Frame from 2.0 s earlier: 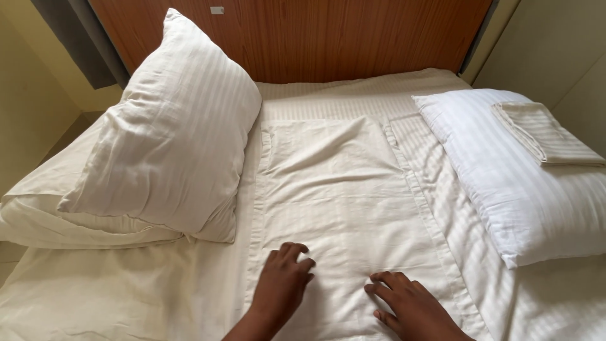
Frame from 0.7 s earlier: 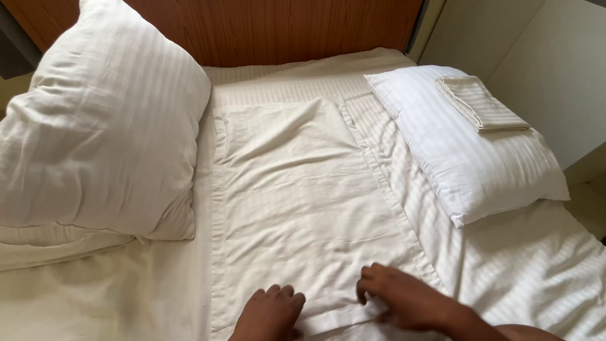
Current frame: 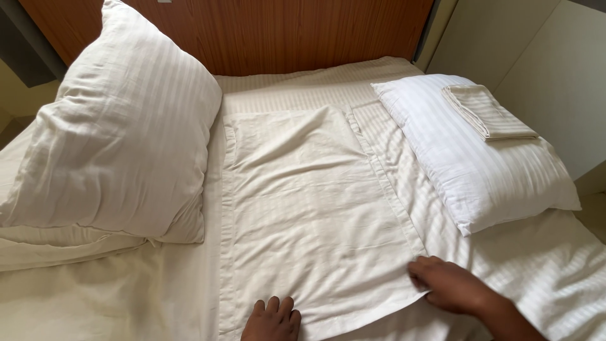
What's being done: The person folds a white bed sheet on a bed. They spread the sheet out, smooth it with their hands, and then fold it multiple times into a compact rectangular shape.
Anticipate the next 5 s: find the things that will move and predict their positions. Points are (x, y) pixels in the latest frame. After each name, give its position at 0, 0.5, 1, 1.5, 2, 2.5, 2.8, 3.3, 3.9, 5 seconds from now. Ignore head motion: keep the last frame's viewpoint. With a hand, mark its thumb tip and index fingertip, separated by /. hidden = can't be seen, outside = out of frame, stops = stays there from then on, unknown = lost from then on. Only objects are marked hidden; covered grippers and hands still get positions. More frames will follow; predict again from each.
left hand: (292, 325)/(285, 320) (286, 324)/(278, 323) (257, 283)/(253, 274) (220, 282)/(222, 273) (232, 291)/(210, 289) (224, 302)/(212, 303) (227, 310)/(213, 308) (219, 314)/(219, 303) (227, 303)/(216, 304) (222, 312)/(210, 313)
right hand: (427, 292)/(417, 282) (427, 261)/(430, 257) (414, 246)/(418, 238) (414, 242)/(420, 242) (428, 261)/(431, 256) (427, 271)/(429, 262) (427, 266)/(428, 258) (421, 257)/(429, 263) (421, 256)/(428, 259) (429, 268)/(433, 263)

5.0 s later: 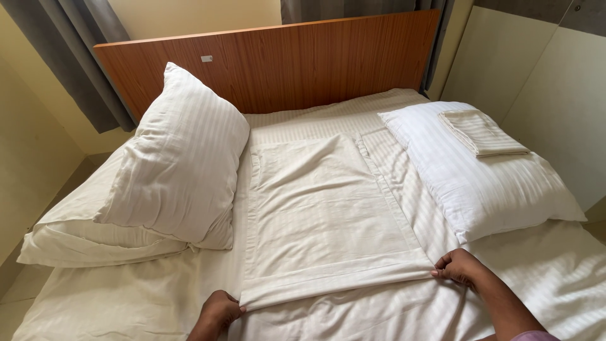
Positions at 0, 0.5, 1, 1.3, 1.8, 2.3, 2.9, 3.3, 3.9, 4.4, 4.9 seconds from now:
white bed sheet: (323, 219) (327, 236) (330, 240) (330, 240) (327, 237) (325, 231) stops
right hand: (431, 275)/(436, 271) (443, 293)/(449, 290) (475, 293)/(470, 290) (426, 270)/(425, 262) (425, 280)/(428, 272) (418, 258)/(421, 254) (413, 249)/(416, 246) (415, 247)/(416, 242) (427, 270)/(435, 268) (435, 280)/(437, 272) (440, 285)/(442, 278)

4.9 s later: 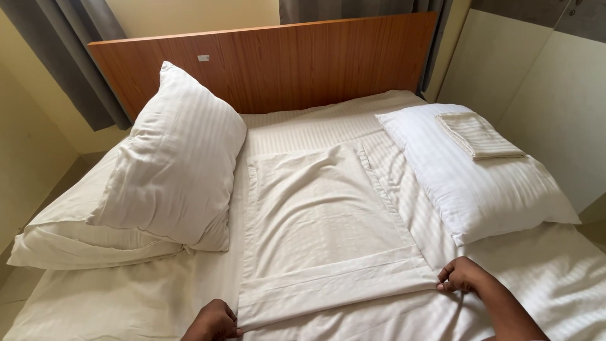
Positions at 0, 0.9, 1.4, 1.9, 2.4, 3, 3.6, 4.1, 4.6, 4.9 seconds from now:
left hand: (235, 331)/(231, 321) (317, 302)/(308, 268) (227, 290)/(209, 265) (247, 305)/(227, 317) (240, 315)/(231, 318) (245, 291)/(239, 286) (239, 279)/(238, 276) (240, 272)/(238, 274) (241, 270)/(237, 270) (244, 283)/(233, 282)
right hand: (437, 289)/(439, 282) (348, 287)/(351, 251) (413, 275)/(430, 242) (425, 278)/(441, 283) (432, 289)/(444, 290) (415, 258)/(415, 251) (417, 245)/(420, 241) (409, 238)/(414, 236) (405, 236)/(412, 235) (421, 249)/(427, 257)

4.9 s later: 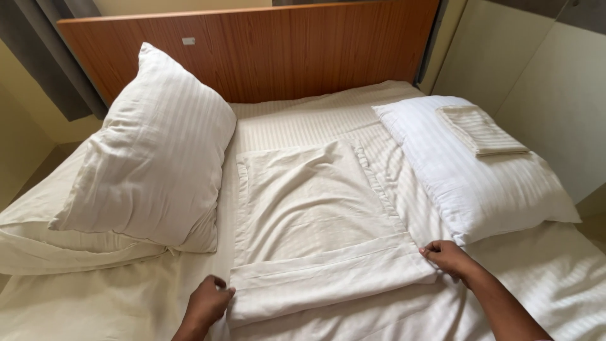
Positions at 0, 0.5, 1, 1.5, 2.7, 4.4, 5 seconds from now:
left hand: (234, 287)/(223, 286) (235, 301)/(228, 308) (235, 321)/(230, 310) (232, 317)/(224, 315) (315, 300)/(301, 266) unknown
right hand: (419, 251)/(424, 258) (423, 267)/(428, 267) (429, 279)/(429, 271) (430, 284)/(432, 277) (332, 288)/(340, 253) (417, 269)/(422, 261) (424, 281)/(432, 272)

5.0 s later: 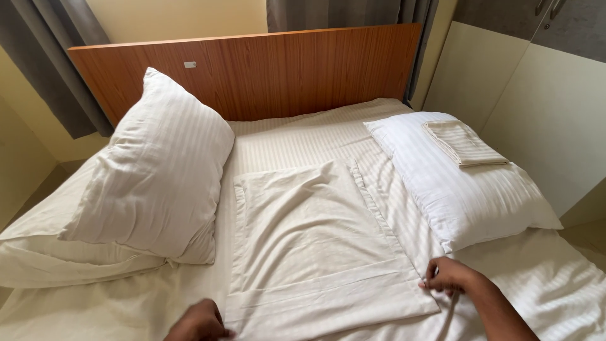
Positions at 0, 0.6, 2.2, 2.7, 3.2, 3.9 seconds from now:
white bed sheet: (315, 253) (316, 245) (319, 244) (322, 250) (320, 245) (314, 238)
right hand: (420, 289)/(428, 281) (404, 258)/(405, 251) (453, 282)/(452, 277) (462, 288)/(459, 279) (455, 278)/(449, 272) (399, 230)/(397, 222)

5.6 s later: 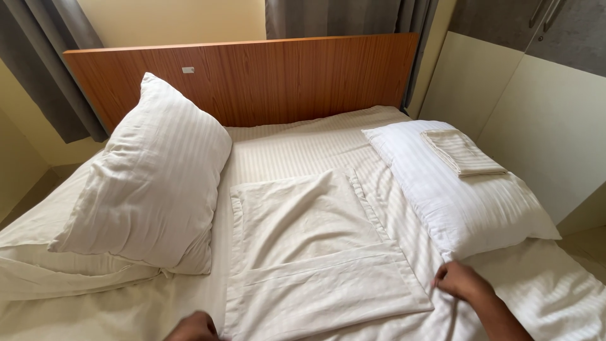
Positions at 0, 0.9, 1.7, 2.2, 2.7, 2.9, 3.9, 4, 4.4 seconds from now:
left hand: (224, 327)/(208, 325) (238, 284)/(220, 267) (226, 251)/(220, 249) (277, 271)/(274, 247) (316, 334)/(310, 305) (308, 304)/(298, 274) (235, 320)/(221, 329) (231, 330)/(223, 328) outside/(213, 337)
right hand: (431, 284)/(437, 282) (357, 261)/(369, 235) (363, 255)/(375, 232) (333, 267)/(336, 238) (327, 281)/(332, 251) (321, 295)/(327, 262) (415, 287)/(426, 279) (419, 291)/(423, 279) (424, 300)/(427, 289)

